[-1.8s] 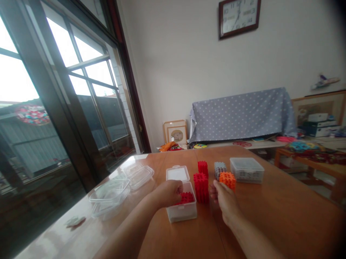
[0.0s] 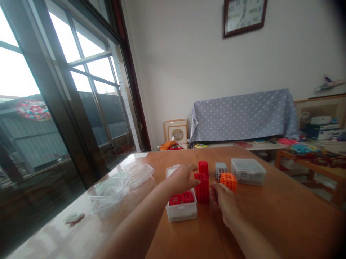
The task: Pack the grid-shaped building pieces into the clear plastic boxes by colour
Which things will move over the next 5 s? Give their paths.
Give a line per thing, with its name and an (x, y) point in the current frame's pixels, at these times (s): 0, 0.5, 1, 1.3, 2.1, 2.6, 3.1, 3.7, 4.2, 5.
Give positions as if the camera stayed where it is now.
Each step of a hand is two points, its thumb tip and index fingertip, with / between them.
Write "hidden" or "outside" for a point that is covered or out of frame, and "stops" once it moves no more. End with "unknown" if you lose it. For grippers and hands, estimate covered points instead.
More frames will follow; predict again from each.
red grid piece: (199, 176) (198, 175) (178, 191) (176, 196) (180, 196) hidden hidden hidden hidden hidden
red grid piece: hidden hidden hidden hidden hidden hidden (200, 177) (193, 177) (182, 192) (184, 194)
left hand: (198, 182)/(199, 171) (199, 184)/(200, 169) (175, 200)/(179, 188) (172, 205)/(177, 195) (177, 203)/(182, 197) (174, 198)/(179, 197) (191, 181)/(193, 176) (193, 184)/(192, 175) (181, 199)/(183, 192) (183, 199)/(186, 193)

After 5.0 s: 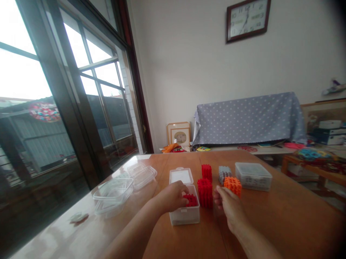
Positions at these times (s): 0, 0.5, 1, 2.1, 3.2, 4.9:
left hand: (187, 202)/(190, 196) (183, 195)/(188, 197) unknown
right hand: (217, 187)/(215, 193) (217, 187)/(215, 193) (217, 187)/(215, 193) (215, 183)/(216, 179) (225, 187)/(224, 197) (224, 187)/(210, 184)

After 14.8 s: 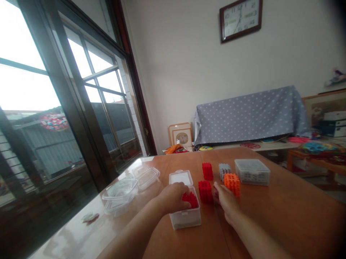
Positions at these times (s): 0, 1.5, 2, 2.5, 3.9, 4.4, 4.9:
red grid piece: hidden (204, 182) (205, 182) (187, 184) (177, 201) hidden hidden
left hand: (190, 208)/(190, 197) (206, 190)/(206, 178) (206, 191)/(208, 178) (188, 191)/(189, 182) (177, 209)/(178, 203) (201, 189)/(203, 180) (206, 193)/(208, 182)

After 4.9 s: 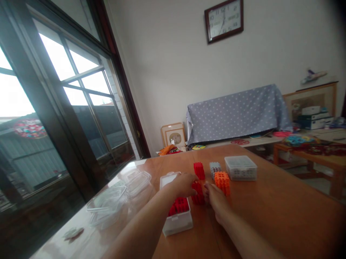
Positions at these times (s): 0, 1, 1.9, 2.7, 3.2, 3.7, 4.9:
red grid piece: (196, 185) (177, 201) hidden hidden hidden hidden hidden
red grid piece: hidden hidden (194, 187) (187, 183) (163, 203) hidden hidden
left hand: (197, 195)/(199, 183) (178, 210)/(179, 199) (190, 191)/(191, 185) (187, 193)/(189, 180) (165, 214)/(165, 199) (157, 194)/(163, 197) (163, 193)/(169, 196)
right hand: (205, 183)/(206, 190) (204, 184)/(205, 190) (206, 183)/(203, 187) (207, 183)/(205, 188) (207, 187)/(207, 188) (204, 191)/(206, 188) (202, 207)/(198, 186)

